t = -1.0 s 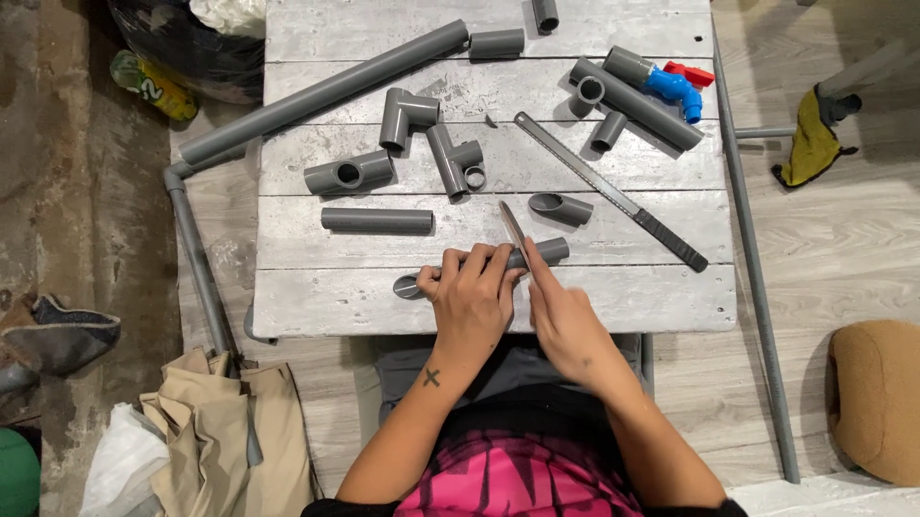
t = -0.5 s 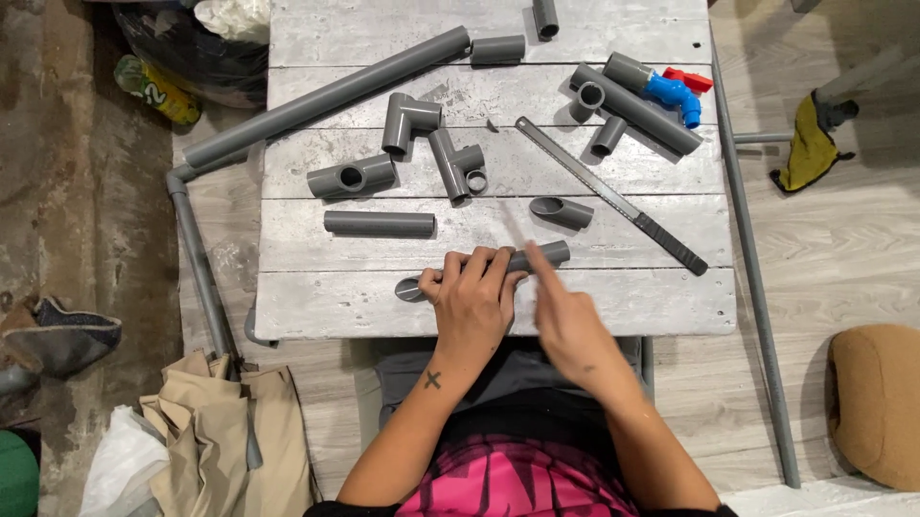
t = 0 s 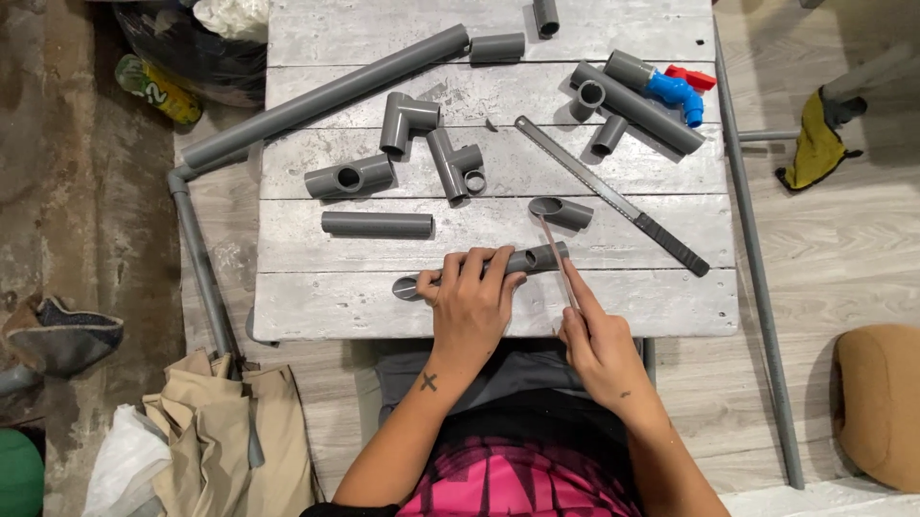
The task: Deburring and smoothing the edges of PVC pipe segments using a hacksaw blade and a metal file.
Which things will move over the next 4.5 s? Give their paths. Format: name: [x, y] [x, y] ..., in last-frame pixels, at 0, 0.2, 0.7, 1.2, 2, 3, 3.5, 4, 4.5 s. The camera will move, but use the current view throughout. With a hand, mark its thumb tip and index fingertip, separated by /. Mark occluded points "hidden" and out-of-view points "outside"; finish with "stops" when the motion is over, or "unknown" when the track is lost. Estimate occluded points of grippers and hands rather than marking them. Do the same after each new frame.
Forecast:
gray PVC pipe with side hole and slanted end: [480, 271] [482, 269] [482, 269] [480, 271] [478, 271] [494, 272] [492, 274] [493, 273] [488, 289]
flat metal file: [561, 267] [550, 269] [527, 262] [527, 264] [519, 244] [586, 245] [560, 264] stops
left hand: [519, 271]/[509, 251] [518, 271]/[510, 249] [515, 269]/[510, 250] [514, 271]/[510, 253] [517, 272]/[508, 253] [538, 287]/[528, 263] [537, 289]/[527, 274] [521, 262]/[525, 270] [534, 294]/[535, 287]
right hand: [574, 311]/[562, 262] [564, 315]/[553, 264] [546, 309]/[531, 260] [542, 304]/[528, 256] [539, 278]/[520, 234] [578, 286]/[595, 235] [558, 299]/[568, 278] [560, 298]/[572, 288] [560, 299]/[570, 285]

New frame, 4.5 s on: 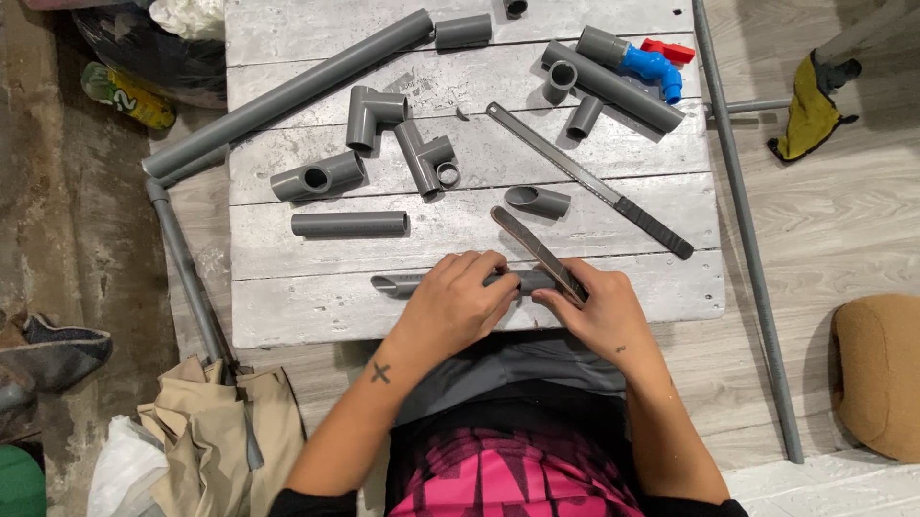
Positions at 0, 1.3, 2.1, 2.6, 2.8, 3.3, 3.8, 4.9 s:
gray PVC pipe with side hole and slanted end: [464, 284] [461, 296] [463, 293] [461, 290] [462, 288] [463, 288] [463, 290] [487, 314]
flat metal file: [539, 256] [534, 260] [536, 259] [520, 257] [512, 265] [512, 268] [509, 274] [497, 301]
left hand: [510, 288]/[511, 281] [487, 294]/[503, 291] [497, 299]/[501, 281] [495, 292]/[492, 271] [496, 291]/[491, 273] [496, 289]/[491, 271] [496, 287]/[492, 271] [509, 317]/[509, 309]
right hand: [539, 290]/[549, 276] [537, 295]/[543, 272] [537, 291]/[541, 265] [547, 297]/[529, 256] [542, 309]/[522, 265] [534, 313]/[523, 266] [530, 325]/[518, 275] [535, 326]/[511, 297]

